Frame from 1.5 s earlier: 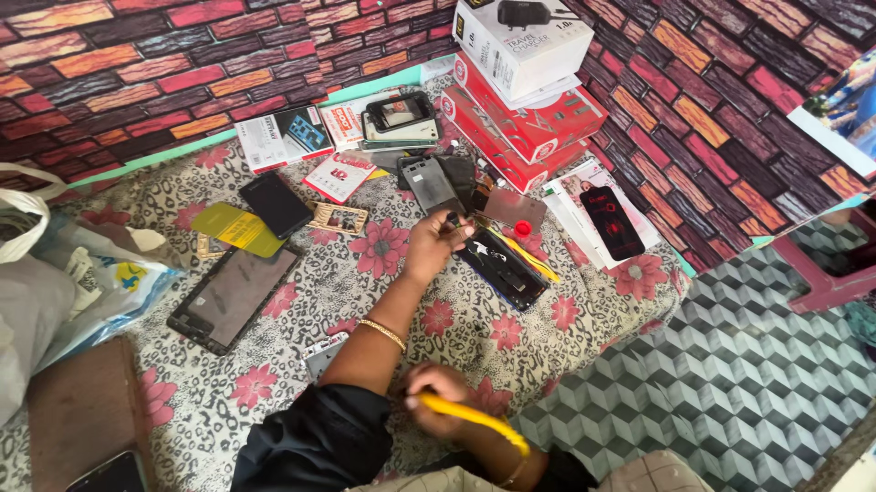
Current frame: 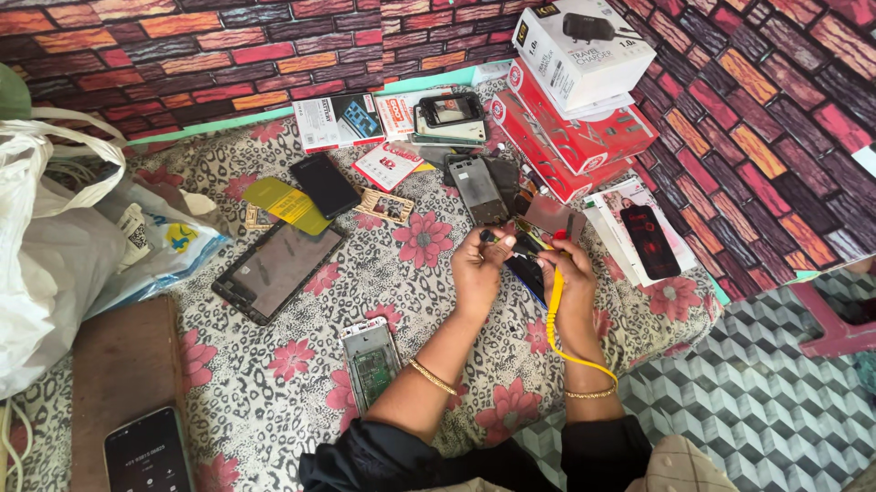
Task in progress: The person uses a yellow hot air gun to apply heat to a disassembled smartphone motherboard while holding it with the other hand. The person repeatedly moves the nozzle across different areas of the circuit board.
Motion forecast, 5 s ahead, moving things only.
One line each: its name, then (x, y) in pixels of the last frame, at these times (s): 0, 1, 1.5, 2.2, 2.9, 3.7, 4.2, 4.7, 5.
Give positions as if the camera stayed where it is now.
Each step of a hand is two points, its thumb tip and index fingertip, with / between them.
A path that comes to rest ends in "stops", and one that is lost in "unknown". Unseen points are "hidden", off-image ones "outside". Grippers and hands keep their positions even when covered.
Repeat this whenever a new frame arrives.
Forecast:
yellow soldering iron: (553, 268) (469, 343) (437, 329) (407, 357) (407, 355) (415, 352) (422, 341) stops
small black and green screwdriver: (490, 239) (274, 384) (263, 397) (286, 384) (274, 393) (286, 388) (284, 384) hidden hidden
opened white smartphone with green motherboard: (372, 365) (372, 365) (372, 365) (372, 365) (372, 365) (372, 365) (372, 365) (372, 365) (354, 378)
left hand: (510, 240)/(504, 237) (274, 380)/(244, 348) (272, 389)/(238, 371) (306, 386)/(274, 382) (303, 387)/(273, 388) (311, 386)/(287, 378) (296, 387)/(268, 367) (320, 388)/(306, 366) (324, 391)/(311, 369)
right hand: (542, 261)/(544, 254) (456, 337)/(466, 323) (434, 326)/(429, 315) (391, 360)/(388, 347) (395, 356)/(392, 343) (403, 353)/(399, 341) (416, 343)/(409, 325) (406, 348)/(401, 341) (405, 350)/(400, 342)

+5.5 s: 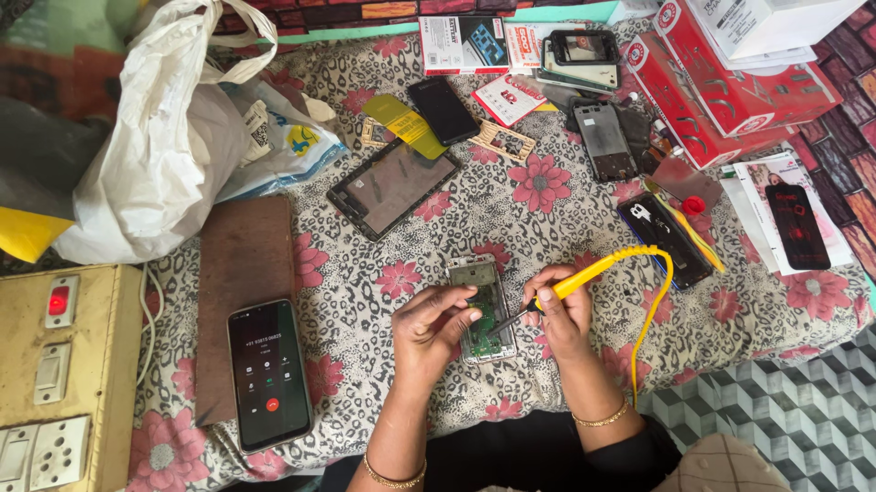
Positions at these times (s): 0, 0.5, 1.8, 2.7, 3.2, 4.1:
yellow soldering iron: (564, 287) (567, 287) (584, 291) (573, 296) stops
right hand: (546, 289)/(541, 280) (548, 288)/(543, 280) (562, 285)/(563, 280) (551, 293)/(553, 283) stops

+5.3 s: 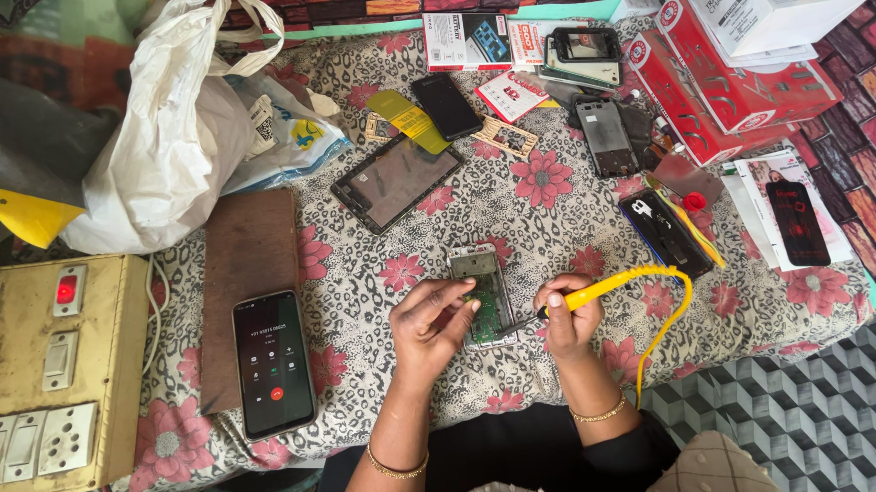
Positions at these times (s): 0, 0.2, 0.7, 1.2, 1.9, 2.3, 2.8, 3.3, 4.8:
opened white smartphone with green motherboard: (482, 297) (481, 291) (480, 288) (479, 287) (477, 285) (477, 283) (475, 282) (474, 284) (470, 278)
left hand: (477, 304)/(471, 282) (473, 303)/(467, 279) (472, 298)/(458, 269) (469, 292)/(456, 264) (457, 289)/(433, 269) (467, 290)/(442, 264) (455, 285)/(433, 265) (455, 287)/(435, 268) (465, 289)/(449, 272)

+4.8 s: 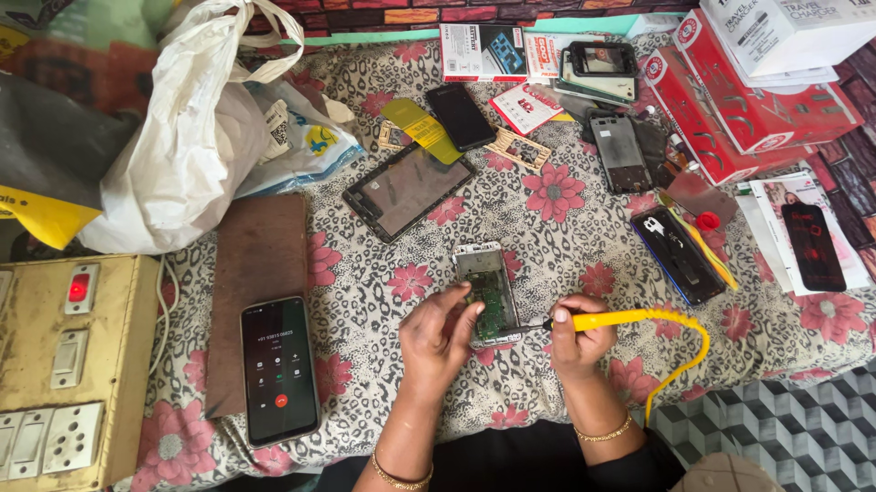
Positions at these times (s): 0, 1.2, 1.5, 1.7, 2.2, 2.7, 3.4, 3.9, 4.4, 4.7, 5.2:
yellow soldering iron: (586, 321) (591, 293) (590, 295) (589, 295) (595, 295) (596, 297) (591, 300) (587, 301) stops
small black and green screwdriver: hidden hidden (457, 285) (457, 287) (459, 287) (461, 288) (463, 286) (463, 289) (447, 282) (440, 280) (453, 282)
left hand: (482, 304)/(466, 287) (471, 301)/(450, 279) (470, 297)/(450, 275) (470, 299)/(450, 275) (470, 297)/(450, 276) (470, 297)/(452, 277) (472, 298)/(457, 278) (474, 299)/(458, 281) (459, 292)/(436, 273) (450, 289)/(426, 270) (460, 290)/(448, 273)
right hand: (561, 310)/(569, 303) (581, 282)/(573, 279) (577, 285)/(569, 282) (574, 286)/(569, 283) (583, 286)/(576, 283) (578, 286)/(577, 285) (571, 287)/(571, 286) (566, 290)/(568, 288) (570, 291)/(573, 285) (561, 292)/(563, 287) (562, 293)/(564, 288)

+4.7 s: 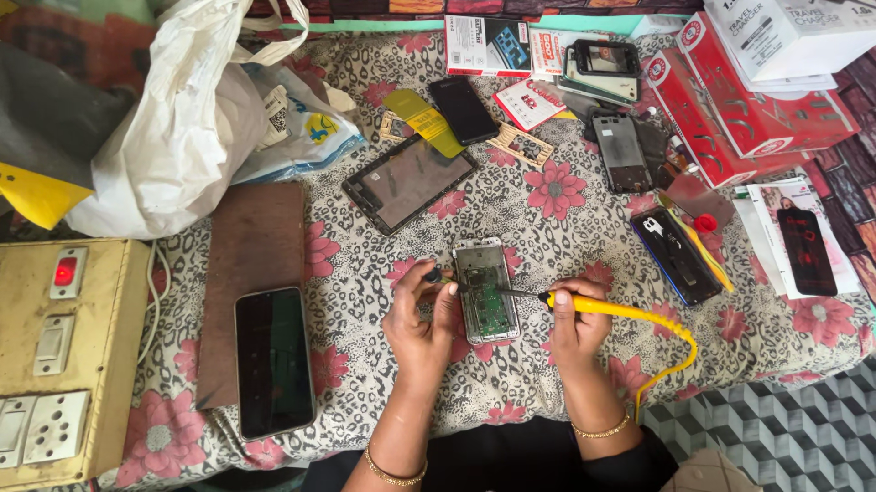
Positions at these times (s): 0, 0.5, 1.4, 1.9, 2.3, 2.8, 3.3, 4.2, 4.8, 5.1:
small black and green screwdriver: (442, 276) (455, 278) (464, 285) hidden hidden hidden hidden hidden hidden hidden
left hand: (452, 286)/(430, 266) (462, 287)/(451, 270) (468, 291)/(463, 275) (466, 293)/(468, 265) (466, 296)/(473, 268) (465, 301)/(478, 271) (464, 296)/(470, 265) (464, 291)/(461, 262) stops

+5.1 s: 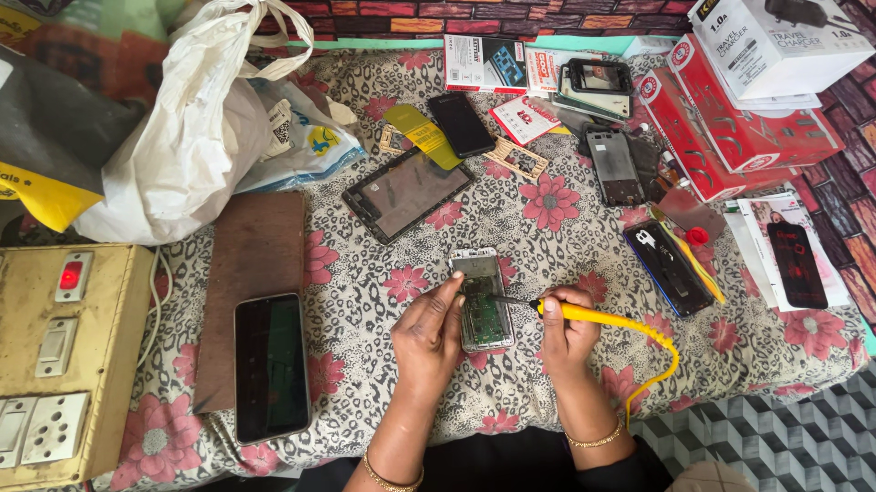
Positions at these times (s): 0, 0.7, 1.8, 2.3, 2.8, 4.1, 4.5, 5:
left hand: (461, 301)/(458, 272) (455, 298)/(442, 286) (455, 295)/(444, 287) (464, 303)/(452, 293) stops
right hand: (550, 301)/(552, 297) (551, 301)/(552, 296) (555, 303)/(559, 300) (550, 304)/(553, 300) (538, 306)/(543, 299) (550, 314)/(547, 317) (547, 313)/(547, 313) (557, 310)/(554, 316)

